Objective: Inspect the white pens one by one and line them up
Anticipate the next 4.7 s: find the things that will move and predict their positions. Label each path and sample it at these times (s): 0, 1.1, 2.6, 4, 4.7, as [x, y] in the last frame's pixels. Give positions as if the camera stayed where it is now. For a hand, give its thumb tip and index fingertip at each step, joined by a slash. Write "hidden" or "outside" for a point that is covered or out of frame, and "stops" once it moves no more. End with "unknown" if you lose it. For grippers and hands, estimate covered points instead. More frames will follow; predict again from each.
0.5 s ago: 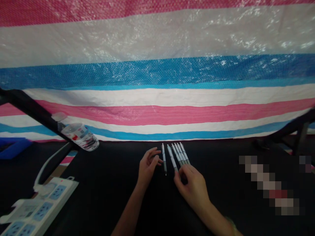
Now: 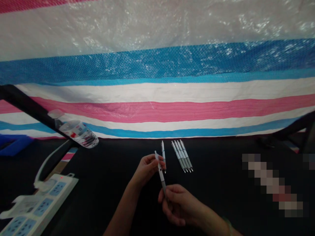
white pen with gray grip: [161, 174] [161, 172] [152, 169] [160, 170] [160, 169]
left hand: [159, 161]/[162, 159] [159, 157]/[161, 155] [143, 149]/[146, 147] [157, 156]/[158, 156] [156, 156]/[158, 156]
right hand: [165, 188]/[158, 200] [166, 186]/[161, 191] [164, 203]/[166, 200] [167, 180]/[161, 192] [169, 179]/[167, 196]

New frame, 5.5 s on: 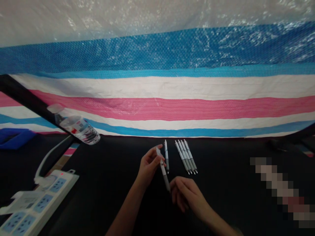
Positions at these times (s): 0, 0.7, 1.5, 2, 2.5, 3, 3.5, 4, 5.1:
white pen with gray grip: [163, 170] [164, 172] [162, 155] [168, 159] [171, 156] stops
white pen with gray grip: [182, 157] [182, 157] [182, 157] [182, 157] [181, 156] [186, 157] [166, 165] [170, 173] [170, 176]
left hand: [162, 156]/[161, 148] [164, 157]/[161, 150] [162, 156]/[160, 143] [165, 162]/[172, 158] [175, 180]/[180, 166] [173, 169]/[175, 158] [161, 155]/[163, 152] [168, 162]/[169, 162] [167, 161]/[168, 160]
right hand: [174, 178]/[168, 191] [176, 176]/[171, 180] [175, 175]/[171, 180] [186, 169]/[185, 164] [187, 170]/[189, 173] [187, 169]/[190, 177] [173, 180]/[170, 181] [174, 192]/[171, 201] [176, 191]/[170, 196]

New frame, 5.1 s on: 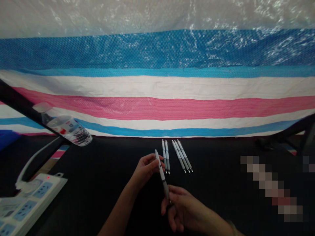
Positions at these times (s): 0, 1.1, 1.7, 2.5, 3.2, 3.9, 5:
white pen with gray grip: [163, 176] [162, 176] [153, 168] [161, 175] [162, 173] [163, 172] [160, 169]
left hand: [160, 161]/[162, 160] [160, 161]/[160, 160] [145, 150]/[146, 149] [160, 165]/[158, 165] [159, 161]/[159, 160] [160, 160]/[160, 159] [158, 157]/[158, 150]
right hand: [169, 191]/[163, 196] [169, 187]/[163, 203] [168, 203]/[168, 203] [167, 200]/[169, 199] [171, 185]/[162, 193] [171, 183]/[161, 192] [173, 182]/[160, 185]

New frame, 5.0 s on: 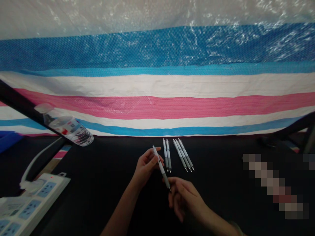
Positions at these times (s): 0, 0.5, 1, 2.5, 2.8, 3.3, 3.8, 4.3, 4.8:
white pen with gray grip: [161, 168] [161, 170] [161, 168] [161, 155] [161, 158] [165, 156] stops
white pen with gray grip: [180, 155] [180, 155] [180, 155] [180, 155] [180, 155] [180, 156] [181, 158] [163, 175] [164, 178]
left hand: [159, 156]/[159, 149] [161, 156]/[157, 148] [159, 156]/[155, 148] [161, 163]/[164, 150] [154, 167]/[164, 153] [157, 168]/[168, 155] [156, 164]/[162, 153] [159, 160]/[160, 155] [164, 168]/[161, 167]
right hand: [175, 180]/[162, 184] [177, 176]/[172, 178] [177, 177]/[173, 178] [177, 180]/[173, 177] [184, 172]/[181, 165] [185, 171]/[188, 171] [185, 167]/[188, 176] [174, 185]/[164, 192] [168, 194]/[167, 211]

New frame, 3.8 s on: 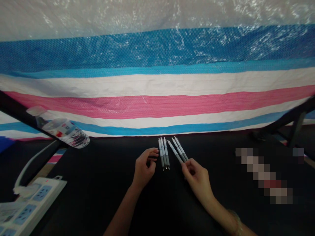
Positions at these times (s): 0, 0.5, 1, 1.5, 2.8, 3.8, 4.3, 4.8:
white pen with gray grip: [176, 154] [159, 171] [160, 174] [161, 173] [161, 174] [156, 170] [156, 169] [161, 173]
left hand: [153, 162]/[158, 151] [156, 157]/[157, 153] [160, 165]/[158, 164] [159, 164]/[160, 160] [158, 160]/[158, 158] [149, 153]/[149, 151] [148, 152]/[149, 150] [160, 165]/[159, 164]
right hand: [181, 163]/[184, 172] [170, 181]/[161, 188] [165, 189]/[165, 206] [169, 180]/[159, 195] [166, 189]/[161, 193] [167, 198]/[165, 197] [168, 200]/[166, 199] [168, 194]/[166, 199]

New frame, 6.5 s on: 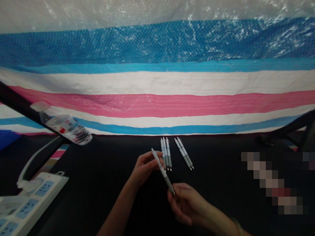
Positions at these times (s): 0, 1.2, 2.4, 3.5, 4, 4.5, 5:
white pen with gray grip: [163, 171] [160, 166] [160, 161] [164, 159] stops
white pen with gray grip: [183, 153] [183, 153] [183, 153] [183, 154] [183, 154] [185, 156] [165, 172]
left hand: [159, 161]/[162, 155] [158, 155]/[153, 146] [155, 157]/[157, 152] [158, 160]/[163, 156] [156, 159]/[161, 155] [154, 155]/[156, 152] [160, 157]/[159, 158]
right hand: [172, 183]/[167, 199] [174, 179]/[168, 180] [174, 181]/[168, 181] [189, 166]/[191, 163] [188, 166]/[192, 166] [187, 167]/[190, 171] [168, 192]/[174, 200]

